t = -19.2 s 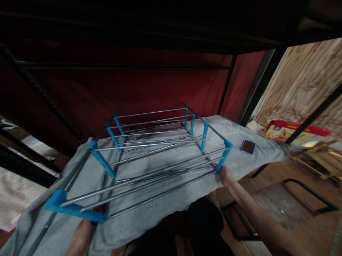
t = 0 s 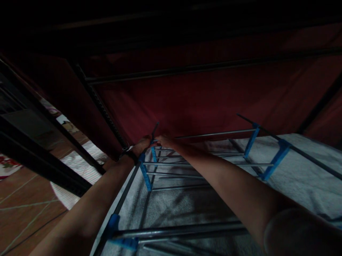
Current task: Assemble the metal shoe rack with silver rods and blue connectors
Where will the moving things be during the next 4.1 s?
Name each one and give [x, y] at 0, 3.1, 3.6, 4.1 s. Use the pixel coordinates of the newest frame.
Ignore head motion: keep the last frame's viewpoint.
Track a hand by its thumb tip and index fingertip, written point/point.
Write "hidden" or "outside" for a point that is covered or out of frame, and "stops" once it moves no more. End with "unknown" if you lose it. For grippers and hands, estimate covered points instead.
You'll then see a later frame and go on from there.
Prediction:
metal shoe rack with blue connectors: [203, 188] hidden [204, 179] [207, 182]
right hand: [157, 144]/[155, 143] [236, 151]/[232, 152] [284, 139]/[276, 144] [277, 141]/[274, 146]

